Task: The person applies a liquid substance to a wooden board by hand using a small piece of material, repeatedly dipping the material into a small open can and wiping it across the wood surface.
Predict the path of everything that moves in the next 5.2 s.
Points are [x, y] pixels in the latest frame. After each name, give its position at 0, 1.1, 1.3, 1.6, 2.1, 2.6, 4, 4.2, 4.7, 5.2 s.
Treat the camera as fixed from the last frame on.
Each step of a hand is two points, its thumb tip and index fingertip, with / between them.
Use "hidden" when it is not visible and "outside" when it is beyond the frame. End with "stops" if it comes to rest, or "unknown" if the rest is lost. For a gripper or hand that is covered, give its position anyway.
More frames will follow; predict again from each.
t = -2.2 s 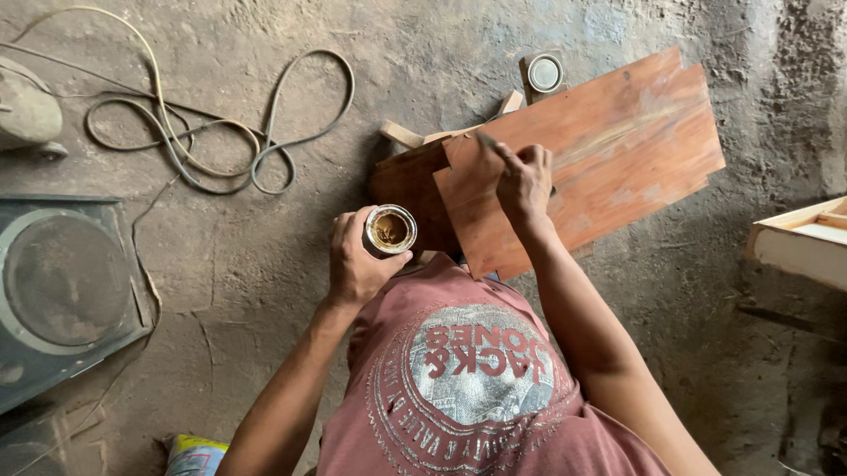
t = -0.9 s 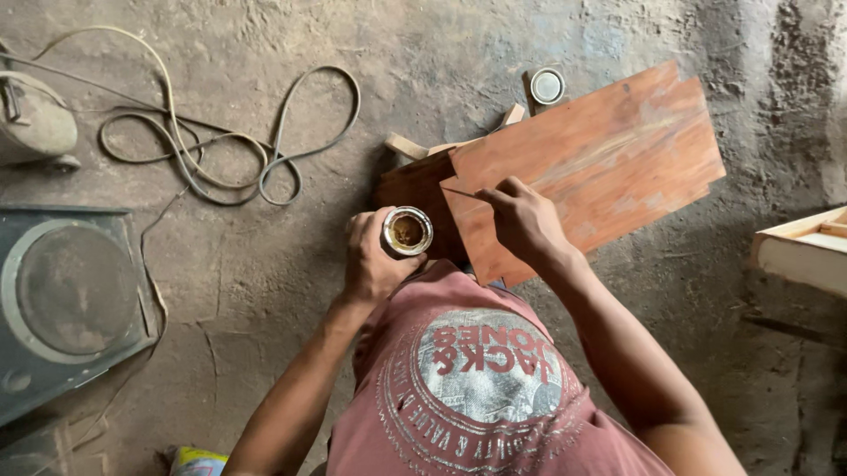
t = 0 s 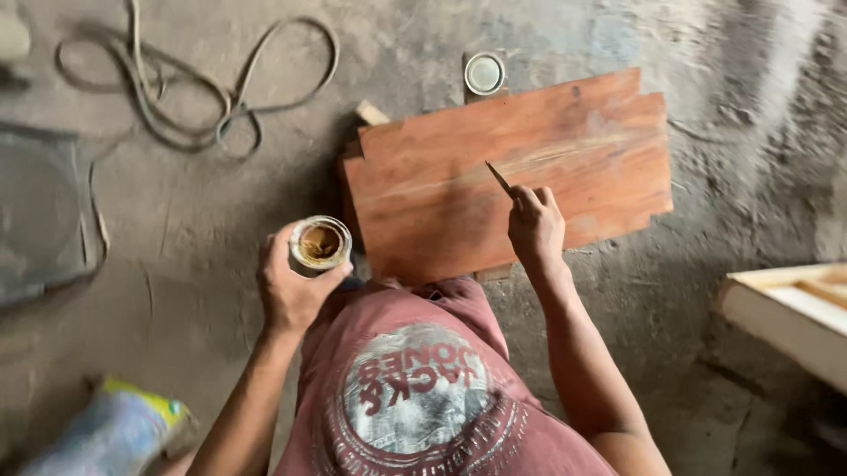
small open can of brown paste: [320, 246] [357, 287] [362, 284] [370, 281] [376, 278] [379, 279] [392, 275] [394, 277] [394, 277] [396, 271]
small metal-bladed knife: [504, 184] [454, 159] [457, 145] [435, 164] [456, 142] [468, 122] [489, 101] [503, 101] [490, 101] [487, 101]
left hand: [345, 261]/[308, 226] [387, 290]/[337, 266] [393, 290]/[348, 264] [399, 286]/[356, 262] [408, 288]/[360, 259] [409, 288]/[363, 261] [422, 287]/[377, 257] stops
right hand: [517, 200]/[514, 189] [475, 176]/[462, 162] [469, 163]/[462, 152] [455, 172]/[443, 167] [466, 155]/[465, 152] [489, 139]/[475, 128] [509, 117]/[494, 104] [518, 111]/[506, 101] [507, 115]/[495, 105] [503, 118]/[490, 105]

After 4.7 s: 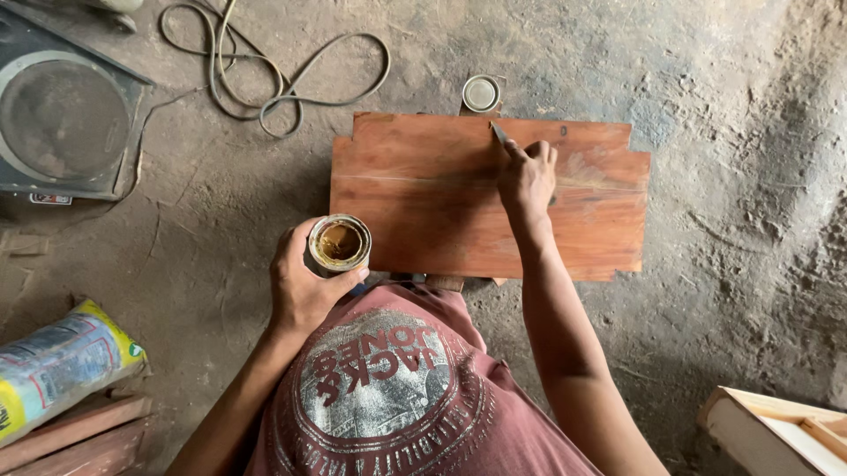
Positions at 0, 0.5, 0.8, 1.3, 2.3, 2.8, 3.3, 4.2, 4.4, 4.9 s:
small open can of brown paste: [339, 245] [343, 240] [360, 225] [387, 236] [413, 244] [405, 243] stops
small metal-bladed knife: [502, 138] [500, 137] [495, 143] [521, 160] [441, 233] [503, 200] [519, 164] [523, 158] [520, 159] [500, 180]
left hand: [361, 267]/[330, 221] [366, 263]/[335, 220] [378, 252]/[354, 207] [409, 261]/[384, 212] [418, 267]/[401, 215] [416, 272]/[400, 222] [416, 274]/[399, 220] [416, 270]/[393, 216] [415, 270]/[390, 216] [418, 270]/[396, 213]
right hand: [514, 155]/[506, 143] [510, 156]/[502, 142] [501, 159]/[498, 150] [524, 190]/[517, 156] [466, 256]/[450, 220] [513, 221]/[511, 217] [529, 184]/[523, 171] [522, 182]/[518, 169] [520, 186]/[515, 173] [512, 198]/[512, 188]

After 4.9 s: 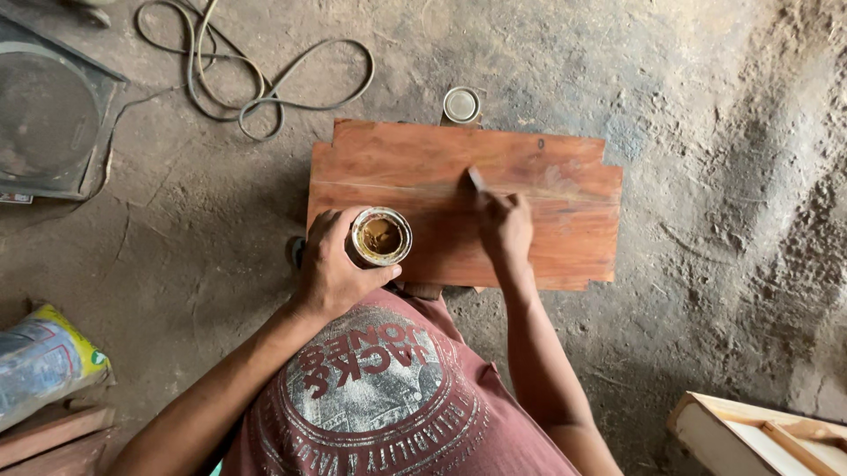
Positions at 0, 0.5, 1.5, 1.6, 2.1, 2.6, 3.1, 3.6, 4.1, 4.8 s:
small metal-bladed knife: [478, 184] [477, 166] [483, 183] [507, 164] [544, 173] [522, 181] [528, 171] [532, 181] [547, 181] [548, 165]
right hand: [490, 202]/[490, 192] [485, 187]/[483, 177] [503, 195]/[497, 184] [510, 181]/[505, 171] [551, 196]/[548, 183] [524, 204]/[525, 193] [529, 190]/[527, 180] [535, 206]/[529, 191] [543, 204]/[543, 191] [547, 188]/[544, 176]

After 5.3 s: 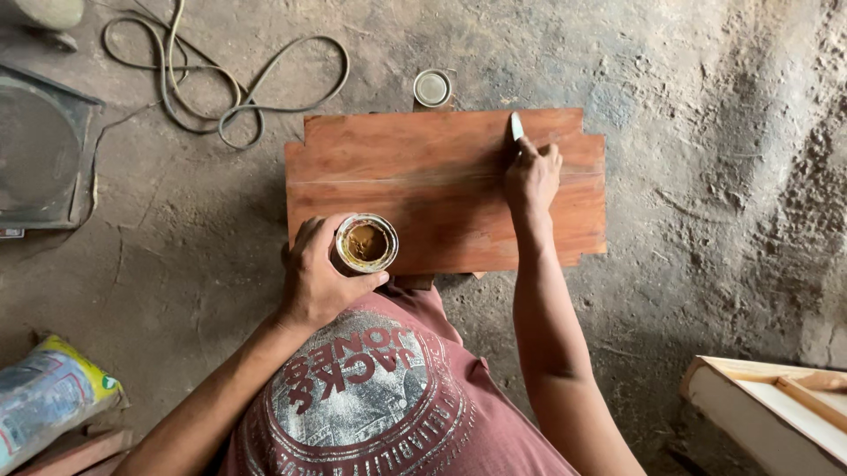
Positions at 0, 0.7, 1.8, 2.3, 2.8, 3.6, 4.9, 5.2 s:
small open can of brown paste: [365, 245] [299, 231] [265, 332] [296, 335] [292, 348] [276, 310] [351, 278] [341, 267]
small metal-bladed knife: [517, 131] [434, 232] [431, 298] [470, 263] [401, 238] [474, 251] [387, 308] [403, 289]
left hand: [382, 274]/[355, 220] [324, 255]/[292, 211] [288, 348]/[258, 315] [322, 346]/[288, 318] [320, 358]/[281, 329] [302, 324]/[264, 291] [365, 296]/[334, 256] [357, 290]/[326, 247]
right hand: [520, 150]/[520, 141] [450, 252]/[443, 232] [452, 319]/[441, 305] [494, 278]/[482, 268] [424, 253]/[405, 237] [467, 277]/[490, 248] [406, 310]/[399, 294] [440, 296]/[429, 289]

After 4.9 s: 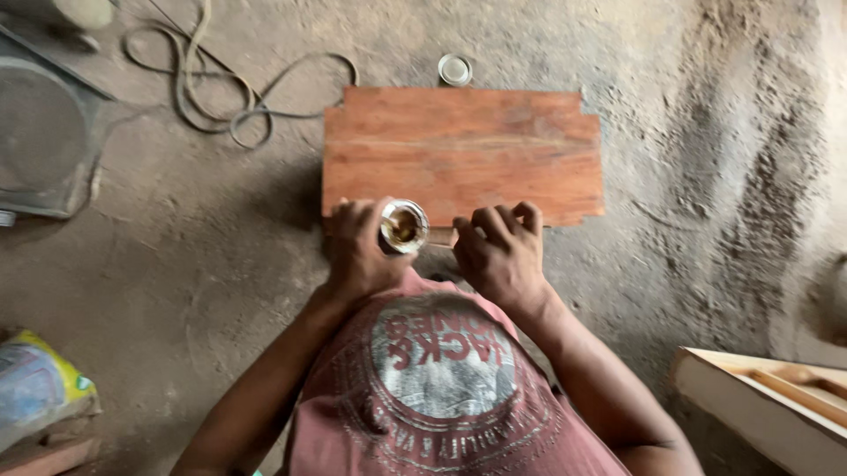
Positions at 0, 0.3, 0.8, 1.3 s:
small open can of brown paste: [401, 227] [393, 216] [412, 207] [412, 215]
small metal-bladed knife: [443, 243] [451, 235] [530, 167] [535, 158]
left hand: [411, 248]/[390, 203] [405, 241]/[382, 196] [437, 225]/[399, 186] [438, 228]/[402, 199]
right hand: [460, 246]/[456, 228] [484, 241]/[476, 232] [542, 184]/[536, 174] [547, 181]/[540, 163]

